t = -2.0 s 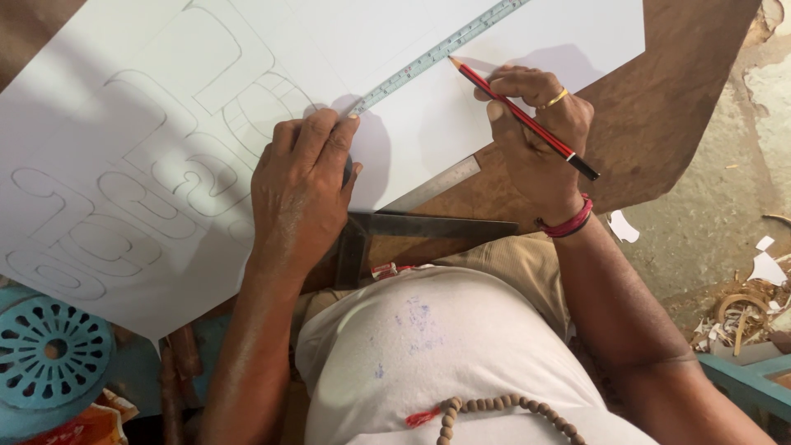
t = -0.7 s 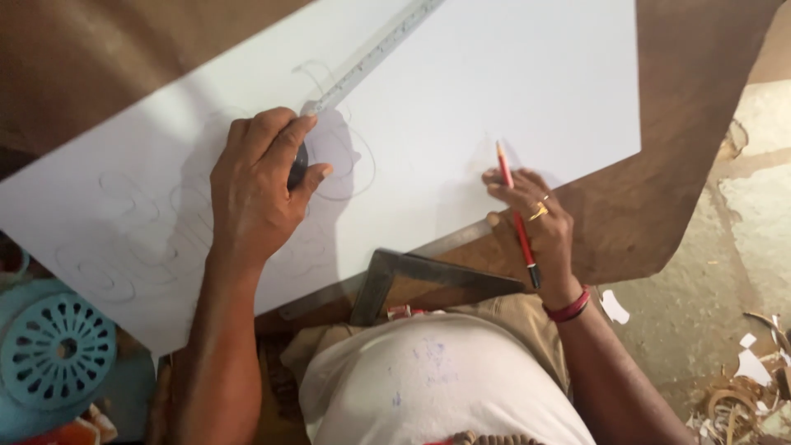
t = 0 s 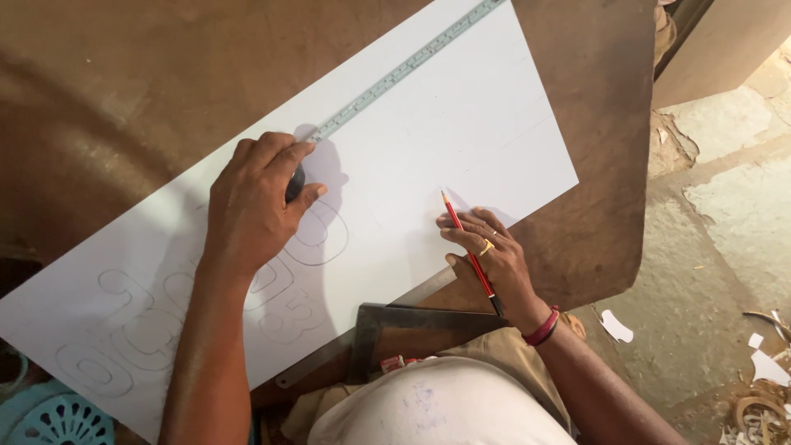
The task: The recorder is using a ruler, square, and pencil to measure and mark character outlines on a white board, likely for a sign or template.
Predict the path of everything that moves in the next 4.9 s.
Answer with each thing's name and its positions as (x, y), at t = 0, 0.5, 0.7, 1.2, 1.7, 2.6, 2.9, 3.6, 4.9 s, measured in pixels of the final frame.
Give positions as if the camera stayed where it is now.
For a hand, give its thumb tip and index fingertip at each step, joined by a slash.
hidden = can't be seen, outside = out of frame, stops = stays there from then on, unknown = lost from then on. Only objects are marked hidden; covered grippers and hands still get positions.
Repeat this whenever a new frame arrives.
red and black pencil: (472, 253) (476, 247) (479, 225) (455, 147) (440, 133) (439, 132) (489, 168) (442, 301) (511, 224)
black tape measure: (293, 183) (293, 185) (293, 186) (290, 188) (292, 188) (293, 188) (291, 190) (288, 293) hidden
dark metal try square: (410, 318) (410, 318) (410, 318) (410, 318) (410, 318) (410, 318) (410, 318) (387, 308) (463, 229)
thin steel ruler: (358, 330) (358, 330) (358, 330) (358, 330) (358, 330) (358, 330) (358, 330) (358, 330) (382, 349)
left hand: (324, 191)/(309, 147) (320, 192)/(306, 148) (320, 191)/(304, 146) (317, 190)/(298, 147) (316, 191)/(299, 148) (319, 191)/(301, 147) (321, 193)/(300, 149) (320, 299)/(297, 246) (382, 368)/(375, 326)
right hand: (444, 256)/(443, 234) (447, 250)/(444, 228) (449, 225)/(445, 203) (426, 140)/(419, 122) (416, 123)/(413, 113) (415, 124)/(413, 113) (464, 158)/(460, 142) (419, 322)/(419, 289) (478, 254)/(493, 231)

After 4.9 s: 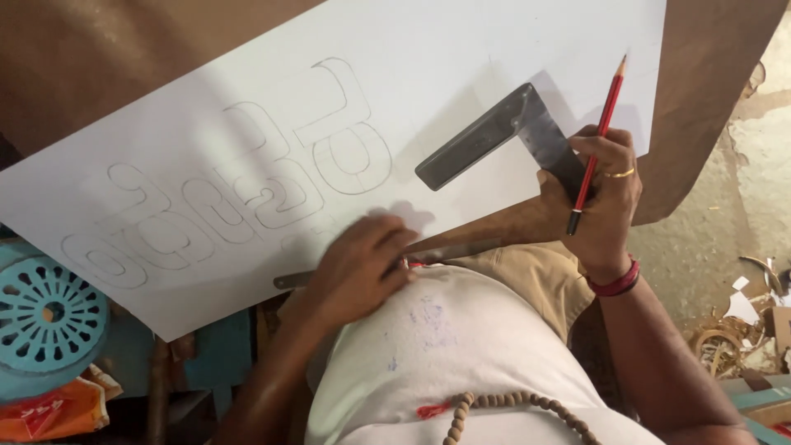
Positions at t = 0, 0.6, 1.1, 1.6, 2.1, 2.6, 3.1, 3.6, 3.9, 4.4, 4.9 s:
red and black pencil: (597, 145) (515, 210) (562, 173) (511, 192) (507, 84) (521, 90) (573, 87) (530, 133) (531, 135) (559, 133) (559, 134)
dark metal try square: (546, 138) (469, 211) (293, 157) (398, 144) (429, 101) (459, 93) (488, 84) (506, 63) (503, 66) (499, 82) (499, 80)
white board with letter outlines: (365, 142) (365, 142) (365, 142) (357, 137) (339, 41) (326, 62) (350, 44) stops
thin steel ruler: (418, 256) (463, 276) (463, 276) (463, 276) (463, 276) (463, 276) (463, 276) (463, 276) (463, 276) hidden hidden
left hand: (412, 274)/(411, 233) (387, 263)/(408, 249) (303, 261)/(303, 226) (423, 270)/(387, 217) (429, 218)/(417, 182) (443, 191)/(439, 152) (465, 191)/(464, 150) (481, 200)/(480, 137) (481, 206)/(485, 133) (479, 210)/(483, 138) (483, 207)/(480, 139)
right hand: (543, 174)/(575, 149) (481, 236)/(501, 205) (515, 206)/(536, 174) (487, 223)/(496, 187) (471, 140)/(491, 86) (496, 106)/(509, 73) (545, 92)/(558, 70) (499, 148)/(511, 128) (501, 153)/(511, 130) (518, 151)/(538, 123) (518, 152)/(538, 124)

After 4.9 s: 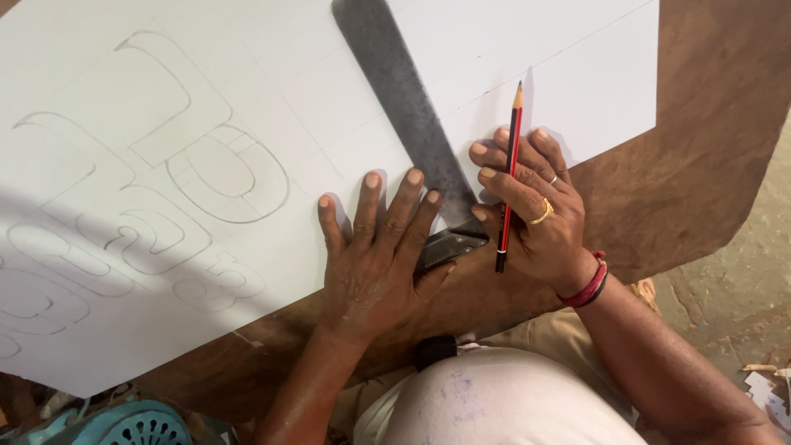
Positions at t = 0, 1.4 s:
red and black pencil: (510, 177) (531, 200)
right hand: (472, 204)/(481, 174) (511, 203)/(506, 171)

